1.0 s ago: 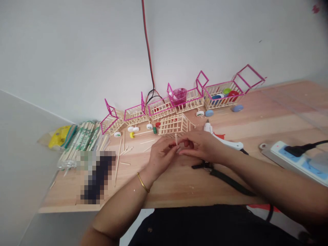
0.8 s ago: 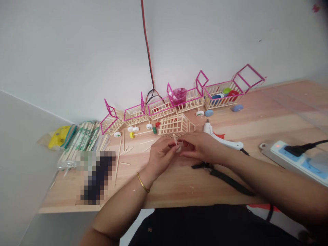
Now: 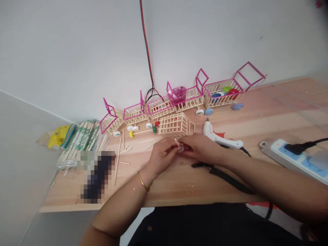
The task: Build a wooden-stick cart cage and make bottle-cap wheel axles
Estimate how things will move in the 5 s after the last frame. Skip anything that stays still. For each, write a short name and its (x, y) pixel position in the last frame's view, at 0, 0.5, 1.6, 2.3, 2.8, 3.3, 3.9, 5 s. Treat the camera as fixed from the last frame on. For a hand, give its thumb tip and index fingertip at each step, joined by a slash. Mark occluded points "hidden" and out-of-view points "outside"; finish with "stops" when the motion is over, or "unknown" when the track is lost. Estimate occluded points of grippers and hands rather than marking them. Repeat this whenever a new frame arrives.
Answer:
unpainted wooden-stick cage: (175, 125) (175, 125) (173, 126) (173, 124) (171, 125) (168, 126) (165, 127) (123, 157)
right hand: (181, 152)/(180, 149) (181, 153)/(182, 150) (186, 138)/(189, 140) (188, 131)/(191, 130) (188, 134)/(189, 132) (184, 134)/(181, 132) (183, 128)/(177, 127) (132, 161)/(138, 160)

